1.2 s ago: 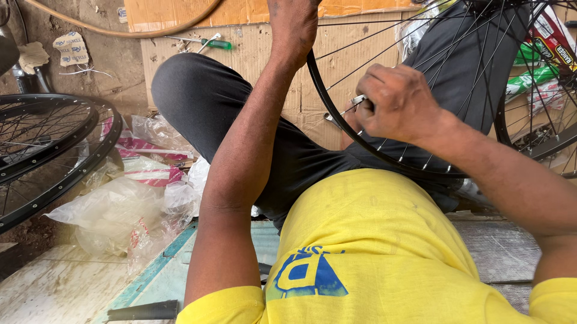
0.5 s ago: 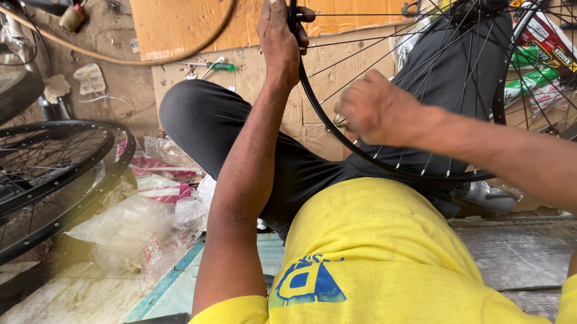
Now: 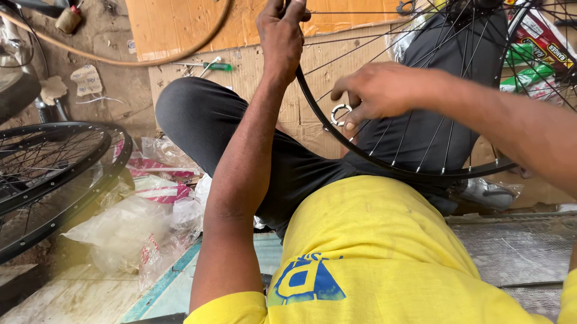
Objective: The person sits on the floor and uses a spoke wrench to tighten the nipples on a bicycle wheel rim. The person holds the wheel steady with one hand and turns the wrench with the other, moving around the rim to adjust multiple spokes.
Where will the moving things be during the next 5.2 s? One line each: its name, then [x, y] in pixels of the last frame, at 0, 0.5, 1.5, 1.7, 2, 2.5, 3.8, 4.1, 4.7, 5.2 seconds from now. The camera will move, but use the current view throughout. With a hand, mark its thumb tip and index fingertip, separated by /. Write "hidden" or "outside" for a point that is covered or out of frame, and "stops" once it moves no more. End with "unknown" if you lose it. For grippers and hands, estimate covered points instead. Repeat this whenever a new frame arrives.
black spoked bicycle wheel: [471, 13] [466, 16] [468, 12] [472, 10] [464, 16] [468, 23] [470, 24] [461, 28] [460, 24] [472, 9]
round metal spoke wrench: [341, 115] [338, 120] [339, 89] [326, 101] [328, 118] [331, 121] [326, 120] [327, 121] [332, 124] [329, 114]
left hand: outside/[304, 2] [302, 5]/[305, 10] [306, 13]/outside [313, 11]/outside [305, 12]/outside [307, 17]/outside [307, 17]/outside [305, 20]/outside [305, 21]/outside [304, 9]/[300, 7]
right hand: [351, 128]/[343, 105] [340, 128]/[345, 110] [346, 101]/[346, 94] [329, 107]/[328, 99] [335, 125]/[326, 112] [340, 119]/[328, 105] [338, 132]/[330, 114] [333, 128]/[319, 106] [338, 129]/[333, 120] [346, 128]/[336, 109]

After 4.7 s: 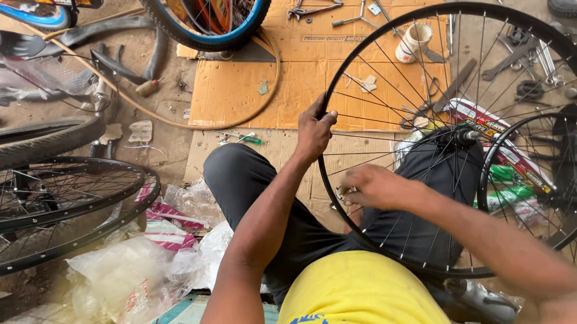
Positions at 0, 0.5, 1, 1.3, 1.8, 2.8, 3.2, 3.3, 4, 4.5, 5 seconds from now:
black spoked bicycle wheel: [453, 138] [462, 129] [465, 132] [464, 133] [467, 133] [471, 129] [468, 131] stops
round metal spoke wrench: [344, 195] [343, 188] [343, 189] [345, 186] [356, 159] [342, 174] stops
left hand: [334, 114]/[328, 92] [334, 106]/[332, 104] [336, 105]/[336, 114] [335, 105]/[337, 113] [330, 100]/[336, 109] [341, 99]/[338, 108] [338, 99]/[335, 105] [337, 100]/[336, 99] [335, 100]/[335, 94] [337, 102]/[337, 93] [337, 102]/[336, 89]
right hand: [349, 201]/[346, 193] [355, 202]/[349, 184] [349, 191]/[344, 179] [358, 184]/[353, 178] [361, 168]/[360, 166] [351, 189]/[348, 177] [352, 174]/[351, 169] [354, 180]/[353, 169] [343, 179]/[341, 165] [343, 188]/[344, 172] [345, 186]/[344, 177]

